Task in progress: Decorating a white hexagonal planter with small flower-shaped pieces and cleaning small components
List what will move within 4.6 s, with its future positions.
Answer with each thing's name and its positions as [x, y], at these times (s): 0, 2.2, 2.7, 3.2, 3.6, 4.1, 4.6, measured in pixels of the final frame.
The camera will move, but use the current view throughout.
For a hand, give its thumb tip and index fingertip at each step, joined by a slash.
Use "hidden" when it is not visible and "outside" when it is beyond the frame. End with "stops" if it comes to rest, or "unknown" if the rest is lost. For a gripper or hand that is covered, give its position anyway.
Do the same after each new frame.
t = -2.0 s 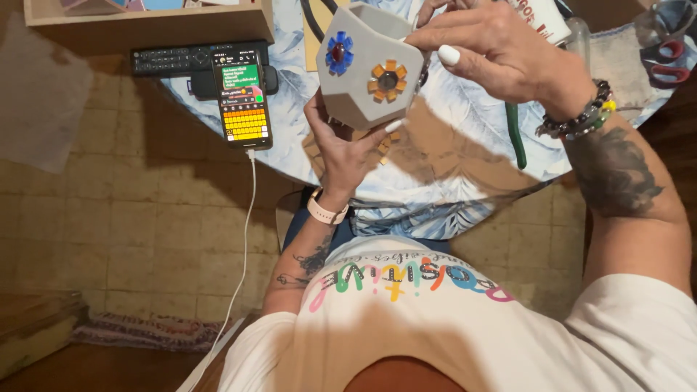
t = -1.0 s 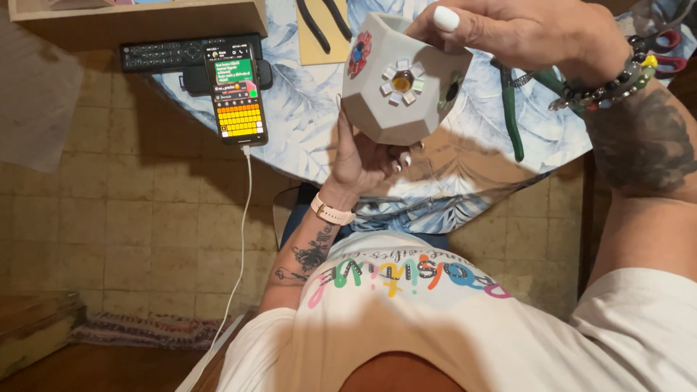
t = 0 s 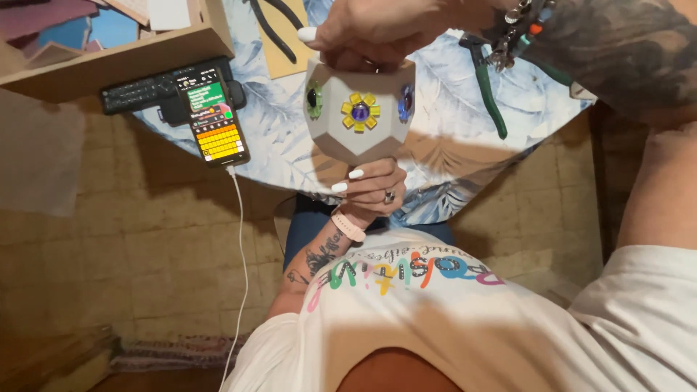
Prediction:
white hexagonal planter with flowers: [359, 109] outside outside stops
black-handled pliers: [278, 22] [278, 22] [278, 22] [278, 22] [270, 37] hidden hidden
yellow rectangular sheet: [285, 41] [285, 41] [285, 41] [285, 41] [271, 53] [272, 28] hidden
left hand: [360, 168]/[351, 174] [333, 144]/[379, 166] [285, 138]/[302, 126] [303, 129]/[300, 112] [287, 137]/[280, 117] [309, 107]/[300, 76] [323, 193]/[346, 202]
right hand: [325, 43]/[340, 76] outside [405, 106]/[391, 75] [358, 102]/[346, 79] [289, 69]/[270, 26] [291, 35]/[272, 11] [367, 133]/[348, 119]

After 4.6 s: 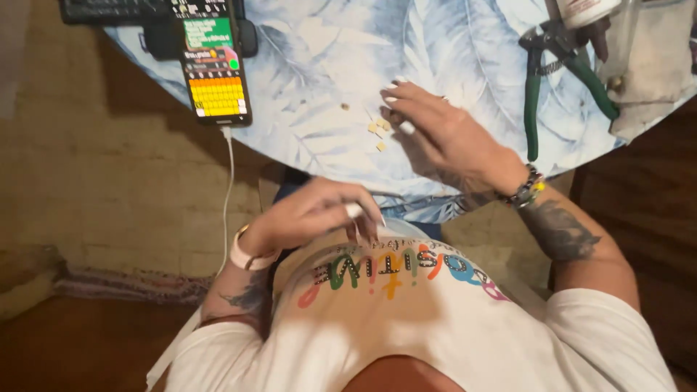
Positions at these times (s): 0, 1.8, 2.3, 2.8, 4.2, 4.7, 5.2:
white sandpaper sheet: hidden hidden hidden hidden hidden [376, 107] [396, 104]
bunch of small yellow tile pieces: [378, 130] hidden hidden hidden [475, 205] [580, 192] hidden
left hand: [352, 200]/[375, 215] [410, 201]/[422, 175] unknown
right hand: [405, 127]/[387, 105] [385, 136]/[389, 146] [413, 94]/[421, 113] [397, 43]/[403, 82] [459, 167]/[458, 194] [574, 153]/[564, 179] [506, 104]/[519, 124]

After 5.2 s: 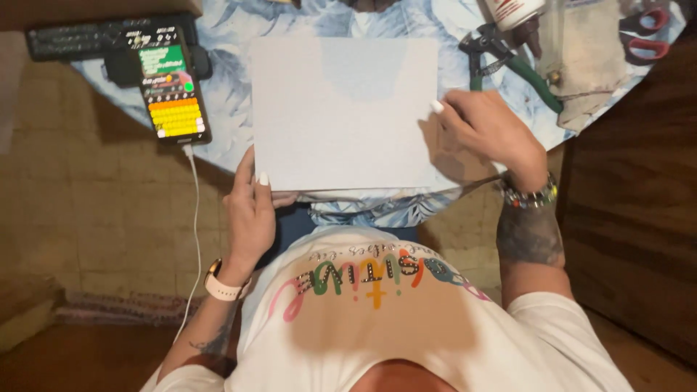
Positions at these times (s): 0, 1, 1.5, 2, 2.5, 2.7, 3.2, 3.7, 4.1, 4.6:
bunch of small yellow tile pieces: hidden hidden [416, 12] [404, 25] [419, 22] stops
small yellow square tile: hidden hidden hidden hidden [333, 122] [327, 128] [333, 140] [328, 141] [319, 131] [307, 118]
left hand: [259, 178]/[252, 147] [295, 148]/[283, 122] [298, 136]/[294, 113] [283, 140]/[280, 115] [325, 138]/[314, 99] [328, 135]/[320, 112] [324, 145]/[320, 143] [320, 147]/[318, 138] [317, 144]/[317, 126] [310, 122]/[311, 105]
right hand: [436, 106]/[452, 123] [432, 19]/[416, 9] [424, 17]/outside [406, 24]/[413, 16] [349, 115]/[350, 98] [340, 121]/[348, 103] [347, 123]/[346, 119] [338, 128]/[325, 136] [328, 123]/[321, 131] [309, 110]/[296, 114]

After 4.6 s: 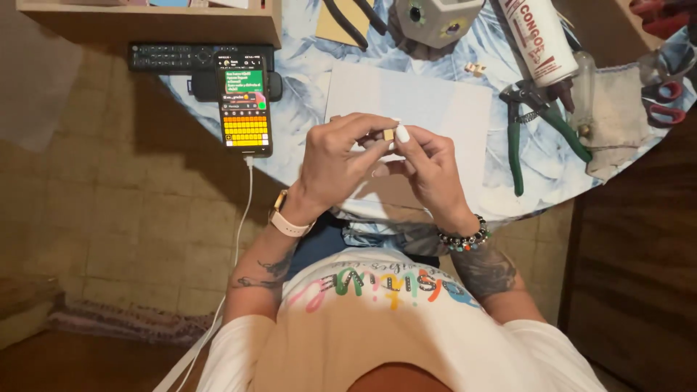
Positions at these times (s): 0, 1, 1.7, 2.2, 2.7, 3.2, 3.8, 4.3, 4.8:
small yellow square tile: [389, 135] [391, 137] [406, 137] hidden hidden hidden [414, 168] [414, 170] [417, 175]
left hand: [390, 139]/[396, 124] [392, 142]/[399, 125] [391, 174]/[393, 146] [399, 223]/[396, 174] [399, 228]/[396, 173] [401, 228]/[396, 175] [410, 193]/[408, 156] [413, 196]/[415, 160] [406, 185]/[417, 167]
right hand: [393, 128]/[376, 131] [403, 130]/[392, 149] [406, 130]/[405, 141] [360, 99]/[377, 99] [414, 166]/[421, 161] [427, 185]/[436, 181] [421, 168]/[415, 179] [420, 167]/[415, 180] [426, 166]/[422, 180]

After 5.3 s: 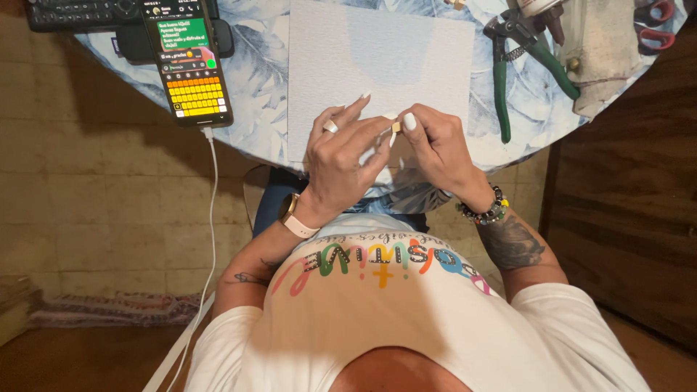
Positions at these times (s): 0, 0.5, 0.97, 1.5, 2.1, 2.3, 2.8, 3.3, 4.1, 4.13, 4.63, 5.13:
left hand: [387, 138]/[395, 125] [394, 167]/[386, 124] [387, 189]/[377, 129] [384, 192]/[374, 127] [382, 191]/[371, 129] [382, 192]/[371, 129] [382, 190]/[370, 127] [384, 190]/[375, 128] [384, 187]/[376, 128] [384, 185]/[376, 128] [384, 166]/[372, 121] [379, 180]/[372, 131]
right hand: [408, 118]/[398, 130] [402, 115]/[402, 121] [327, 33]/[346, 36] [404, 116]/[409, 116] [405, 138]/[410, 131] [392, 110]/[400, 103] [386, 118]/[392, 113] [413, 116]/[415, 136] [398, 118]/[404, 138] [396, 118]/[403, 138] [389, 112]/[396, 125] [332, 54]/[348, 60]

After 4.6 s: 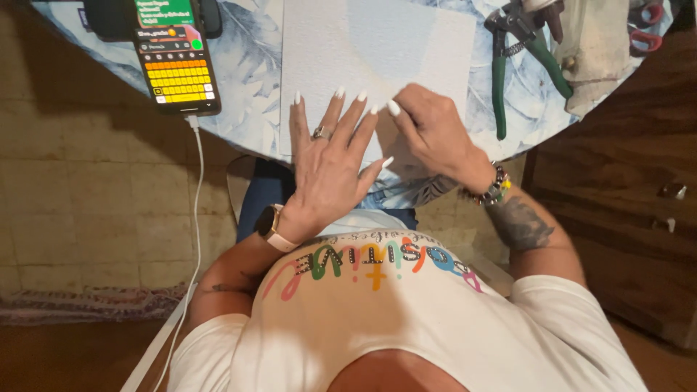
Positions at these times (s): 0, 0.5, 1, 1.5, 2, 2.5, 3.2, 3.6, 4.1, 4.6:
small yellow square tile: [402, 120] [407, 125] [413, 130] [400, 127] [402, 127] [402, 132] [400, 128] hidden hidden hidden
left hand: [385, 159]/[375, 112] [378, 174]/[372, 121] [385, 154]/[380, 109] [383, 135]/[399, 110] [388, 137]/[405, 118] [396, 140]/[406, 125] [393, 159]/[391, 126] [385, 183]/[384, 133] stops
right hand: [393, 103]/[399, 117] [333, 37]/[349, 45] [420, 127]/[423, 140] [411, 121]/[403, 138] [411, 119]/[401, 135] [414, 123]/[404, 140] [405, 118]/[405, 134] [338, 30]/[353, 34] [426, 137]/[422, 134] [338, 41]/[356, 51]

